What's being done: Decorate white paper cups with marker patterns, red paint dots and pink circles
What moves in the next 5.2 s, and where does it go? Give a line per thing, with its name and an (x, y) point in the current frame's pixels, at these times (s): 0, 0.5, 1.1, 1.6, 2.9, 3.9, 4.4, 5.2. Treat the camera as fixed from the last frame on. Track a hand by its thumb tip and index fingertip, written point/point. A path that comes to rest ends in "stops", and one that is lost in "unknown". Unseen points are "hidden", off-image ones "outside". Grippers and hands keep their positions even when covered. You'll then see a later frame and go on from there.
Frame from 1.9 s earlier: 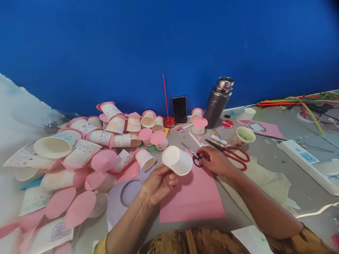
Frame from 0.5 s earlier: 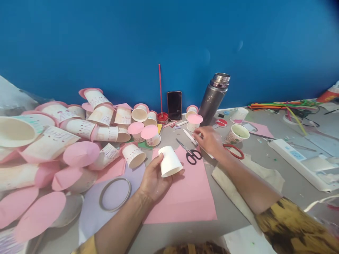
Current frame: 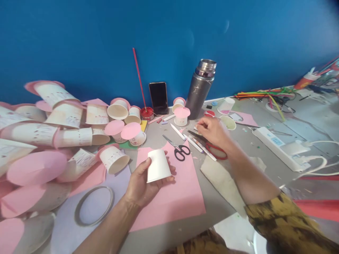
white paper cup: (158, 166) (158, 163) (159, 163) (154, 158) (154, 160) (151, 162) stops
white marker with lavender end: (178, 132) (178, 132) (173, 129) (168, 131) (183, 161) (183, 166) (180, 168) (181, 163)
left hand: (153, 155)/(165, 152) (152, 154)/(165, 153) (152, 155)/(166, 153) (145, 151)/(160, 151) (146, 151)/(159, 151) (147, 154)/(151, 156) (149, 156)/(155, 156) (149, 156)/(156, 157)
right hand: (198, 126)/(198, 129) (185, 134)/(184, 133) (179, 135)/(176, 129) (178, 140)/(177, 135) (176, 164)/(176, 165) (175, 169)/(174, 169) (172, 172)/(173, 172) (173, 166)/(174, 166)

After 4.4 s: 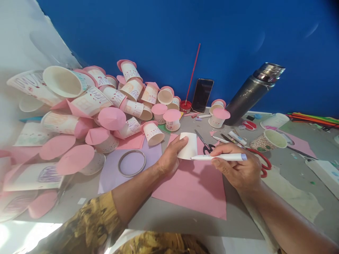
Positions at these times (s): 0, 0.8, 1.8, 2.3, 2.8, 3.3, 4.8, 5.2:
white marker with lavender end: (219, 157) (221, 153) (223, 155) (224, 154) (225, 153) (224, 157) (225, 162) (225, 158)
right hand: (211, 157)/(212, 157) (213, 152)/(214, 153) (213, 154)/(213, 154) (216, 153)/(215, 153) (216, 151)/(216, 153) (213, 157)/(213, 155) (219, 158)/(218, 163) (219, 155)/(216, 158)

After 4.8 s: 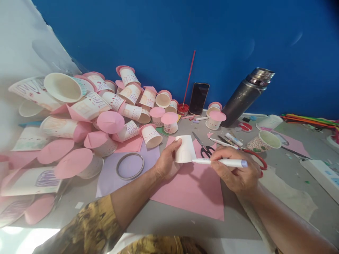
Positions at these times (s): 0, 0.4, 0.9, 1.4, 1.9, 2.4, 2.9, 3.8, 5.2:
left hand: (182, 139)/(187, 141) (184, 139)/(188, 140) (185, 141)/(188, 139) (187, 142)/(190, 139) (189, 143)/(190, 142) (190, 143)/(190, 142) (189, 143)/(191, 141) (189, 143)/(191, 140) (185, 140)/(187, 143)
right hand: (214, 159)/(213, 164) (214, 156)/(212, 159) (214, 155)/(213, 157) (209, 158)/(209, 159) (209, 159)/(208, 159) (209, 159)/(208, 160) (209, 159)/(208, 161) (214, 154)/(214, 157) (216, 155)/(215, 160)

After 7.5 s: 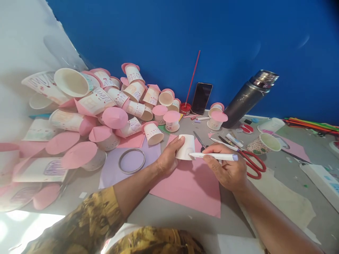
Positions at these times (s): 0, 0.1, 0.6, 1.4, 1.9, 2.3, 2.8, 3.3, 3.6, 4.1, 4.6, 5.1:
white marker with lavender end: (214, 156) (213, 158) (215, 156) (217, 153) (216, 154) (215, 158) (214, 158) (219, 152) (219, 152) (231, 133) (229, 131) (226, 129)
right hand: (204, 156)/(203, 157) (203, 156)/(203, 158) (206, 155)/(205, 157) (209, 153)/(207, 155) (207, 154)/(205, 156) (205, 157)/(203, 160) (206, 157)/(203, 159) (211, 151)/(209, 153) (212, 151)/(209, 154) (231, 127)/(224, 132) (232, 122)/(224, 131) (227, 126)/(222, 130)

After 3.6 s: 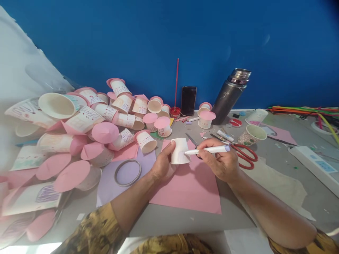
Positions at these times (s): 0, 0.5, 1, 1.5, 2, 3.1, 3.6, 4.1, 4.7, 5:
white marker with lavender end: (207, 150) (216, 130) (216, 128) (213, 127) (214, 129) (213, 129) (213, 129) (214, 129) (209, 136) (213, 138)
right hand: (200, 151)/(198, 153) (214, 125)/(211, 130) (216, 120)/(212, 129) (213, 124)/(209, 128) (214, 125)/(211, 130) (213, 124)/(210, 129) (213, 126)/(211, 128) (214, 126)/(212, 129) (207, 132)/(207, 140) (207, 134)/(208, 142)

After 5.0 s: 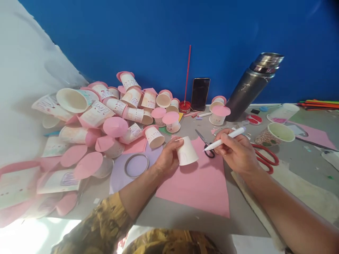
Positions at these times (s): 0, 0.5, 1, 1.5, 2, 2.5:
white paper cup: (186, 151) (187, 152) (195, 147) (193, 144) (191, 143) (196, 145)
white marker with lavender end: (225, 139) (224, 136) (211, 137) (222, 132) (230, 131) (215, 135)
left hand: (183, 141)/(182, 142) (182, 139)/(186, 142) (188, 152)/(192, 132) (194, 158)/(188, 133) (190, 157)/(187, 134) (194, 159)/(190, 134)
right hand: (219, 135)/(219, 142) (216, 134)/(212, 130) (202, 160)/(202, 131) (210, 141)/(213, 125) (226, 125)/(221, 129) (205, 152)/(205, 127)

